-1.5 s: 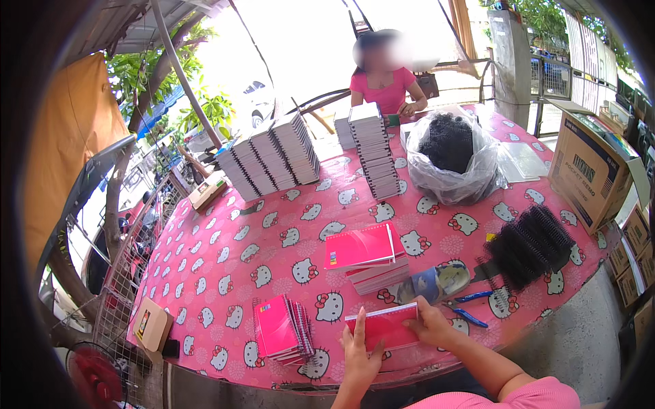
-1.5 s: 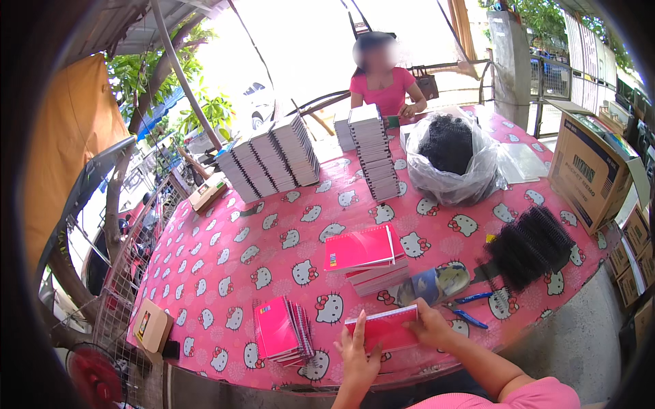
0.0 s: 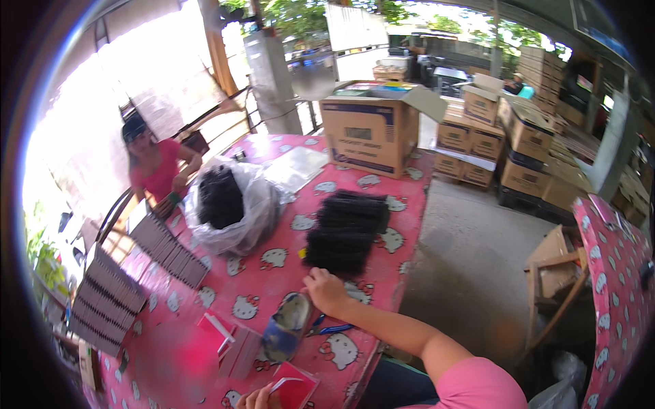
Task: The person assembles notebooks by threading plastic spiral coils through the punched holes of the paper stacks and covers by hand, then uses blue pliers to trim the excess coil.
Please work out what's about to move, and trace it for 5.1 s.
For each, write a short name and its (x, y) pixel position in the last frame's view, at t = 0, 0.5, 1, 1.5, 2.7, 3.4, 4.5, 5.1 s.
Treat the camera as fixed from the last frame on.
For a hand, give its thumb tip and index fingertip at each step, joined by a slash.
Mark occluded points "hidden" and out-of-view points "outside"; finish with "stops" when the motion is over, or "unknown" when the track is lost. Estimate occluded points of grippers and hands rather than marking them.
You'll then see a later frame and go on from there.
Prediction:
pink notebook: (276, 394) (278, 388) (280, 382) (281, 385) (291, 385) (292, 382) (301, 372) (276, 377)
blue slipper: (287, 327) (287, 327) (287, 327) (287, 327) (287, 327) (289, 327) (300, 324) (270, 297)
black spiral coil: hidden hidden hidden (295, 359) (301, 367) (321, 357) (292, 375) (267, 380)
left hand: (272, 390)/(268, 385) (280, 387)/(272, 384) (280, 386)/(274, 382) (287, 382)/(280, 377) (291, 383)/(284, 375) (303, 380)/(286, 381) (276, 393)/(258, 387) (274, 395)/(260, 396)
right hand: (302, 291)/(308, 282) (308, 283)/(308, 277) (293, 294)/(300, 286) (301, 362)/(290, 357) (296, 373)/(293, 366) (315, 324)/(289, 299) (290, 345)/(280, 335) (291, 309)/(282, 284)

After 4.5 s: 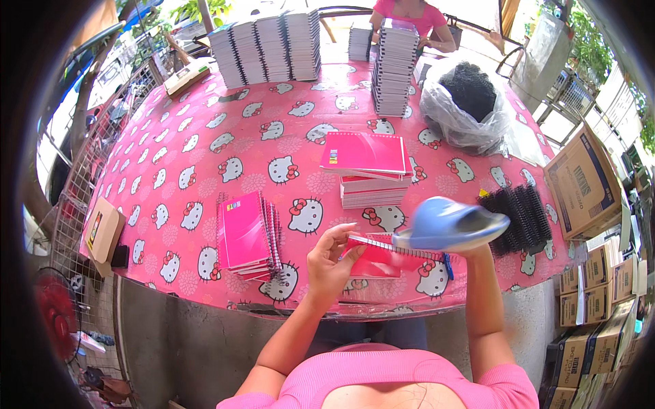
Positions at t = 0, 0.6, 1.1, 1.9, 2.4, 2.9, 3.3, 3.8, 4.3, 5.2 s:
pink notebook: (394, 254) (381, 235) (367, 247) (369, 253) (236, 226) stops
pink notebook: (370, 263) (370, 263) (370, 263) (370, 263) (370, 263) (382, 248) (389, 244) (383, 246) (378, 247) (383, 253)
blue slipper: (450, 227) (433, 184) (436, 190) (436, 190) (436, 190) (436, 190) (436, 190) (436, 190) (436, 190) (453, 229)
blue pliers: (448, 265) (448, 265) (435, 271) (407, 300) (433, 255) (461, 256) stops
black spiral coil: (397, 248) (384, 230) (384, 253) (392, 259) (210, 228) hidden hidden hidden hidden hidden
black spiral coil: hidden hidden hidden hidden hidden hidden (475, 216) (432, 256) (428, 256) (426, 268)
left hand: (363, 245)/(358, 226) (369, 246)/(361, 235) (376, 274)/(367, 268) (374, 276)/(376, 272) (217, 247)/(210, 252) (358, 255)/(332, 217) (391, 251)/(389, 245) (388, 251)/(388, 247) (392, 255)/(390, 246) (401, 268)/(392, 255)
right hand: (420, 229)/(422, 214) (434, 209)/(450, 187) (426, 282)/(432, 261) (411, 284)/(406, 283) (418, 255)/(439, 234) (390, 250)/(405, 246) (467, 217)/(477, 209) (423, 253)/(422, 242) (417, 254)/(421, 248) (442, 242)/(441, 225)

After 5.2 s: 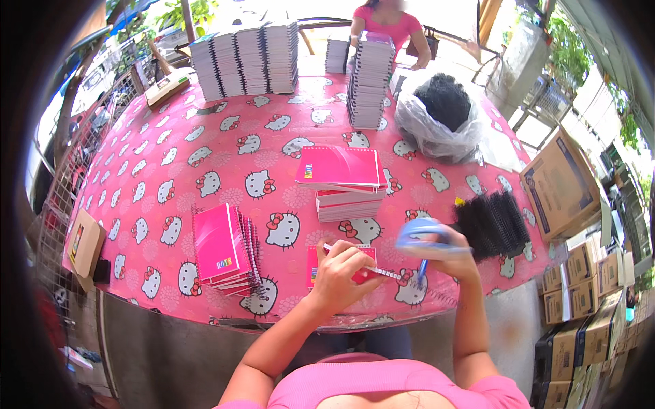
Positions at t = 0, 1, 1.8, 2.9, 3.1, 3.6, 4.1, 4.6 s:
pink notebook: (362, 266) (368, 263) (343, 259) (221, 247) (228, 239) stops
blue slipper: (432, 240) (429, 196) (422, 198) stops
black spiral coil: (405, 279) (374, 255) (359, 259) (245, 242) hidden hidden hidden hidden
left hand: (381, 280)/(371, 267) (337, 258)/(337, 243) (344, 283)/(345, 273) (225, 214)/(224, 194) (235, 213)/(233, 194) (235, 213)/(234, 194) (236, 216)/(234, 196) (236, 219)/(234, 199)
right hand: (421, 253)/(420, 236) (442, 219)/(446, 206) (415, 289)/(422, 262) (437, 285)/(442, 255) (533, 408)/(527, 400) unknown

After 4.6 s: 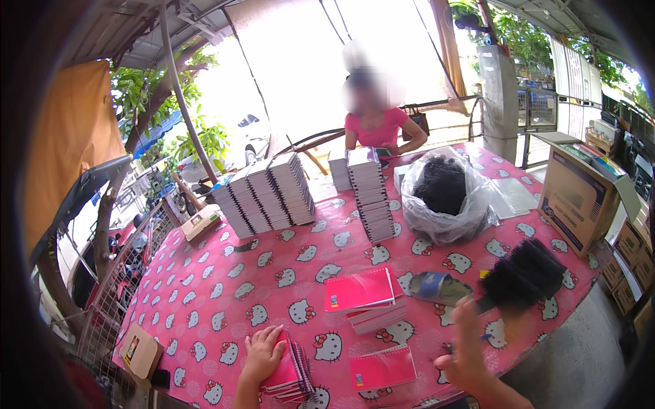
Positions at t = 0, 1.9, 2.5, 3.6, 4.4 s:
pink notebook: (278, 364) (278, 364) (278, 364) (278, 357) (326, 400)
stack of pink spiral-bound notebooks: (286, 370) (286, 370) (286, 370) (281, 363) (324, 390)
left hand: (284, 343)/(280, 327) (268, 380)/(247, 368) (267, 380)/(246, 368) (258, 351)/(274, 361) outside/(321, 379)
right hand: (435, 361)/(454, 314) (402, 354)/(404, 321) (397, 341)/(379, 315) (315, 344)/(312, 349) outside/(358, 357)

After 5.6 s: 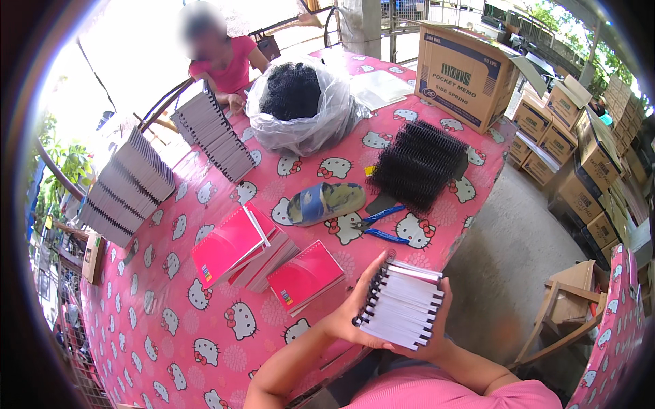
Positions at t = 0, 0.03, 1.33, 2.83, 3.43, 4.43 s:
stack of pink spiral-bound notebooks: (401, 305) (402, 307) (407, 315) (413, 300) (208, 375) (202, 384)
left hand: (387, 354)/(377, 255) (389, 355)/(377, 255) (386, 356)/(386, 266) (395, 348)/(392, 254) (192, 361)/(207, 357) (234, 382)/(217, 340)
right hand: (388, 349)/(441, 279) (391, 347)/(442, 280) (387, 360)/(431, 289) (408, 345)/(404, 307) (212, 373)/(217, 351) (342, 242)/(350, 234)

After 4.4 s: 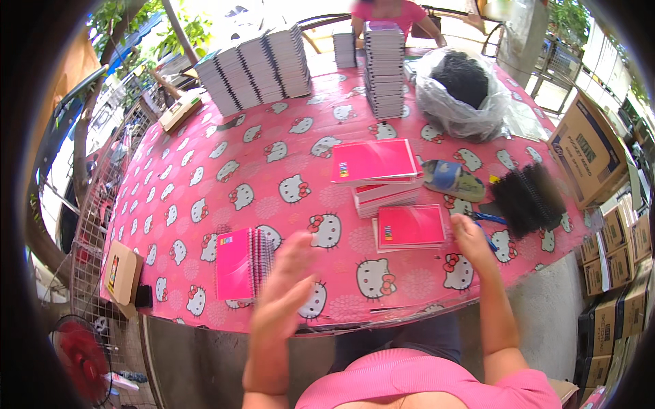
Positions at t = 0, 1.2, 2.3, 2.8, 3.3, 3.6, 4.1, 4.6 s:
pink notebook: (411, 225) (362, 269) (371, 267) (370, 267) (370, 268) (375, 268) (378, 267) (388, 260)
blue slipper: (453, 180) (453, 180) (453, 180) (453, 180) (453, 180) (445, 173) (430, 248) (447, 229)
black spiral coil: hidden hidden (429, 267) (429, 264) (426, 271) (441, 280) (434, 277) (427, 271)
left hand: (307, 279)/(303, 234) (370, 267)/(358, 244) (397, 272)/(392, 262) (393, 271)/(393, 258) (389, 278)/(386, 262) (398, 276)/(391, 259) (402, 280)/(393, 267) (378, 272)/(369, 259)
right hand: (447, 218)/(450, 218) (385, 268)/(393, 260) (423, 274)/(421, 260) (416, 260)/(414, 251) (412, 270)/(410, 257) (456, 191)/(463, 173) (448, 227)/(434, 228) (422, 238)/(426, 218)

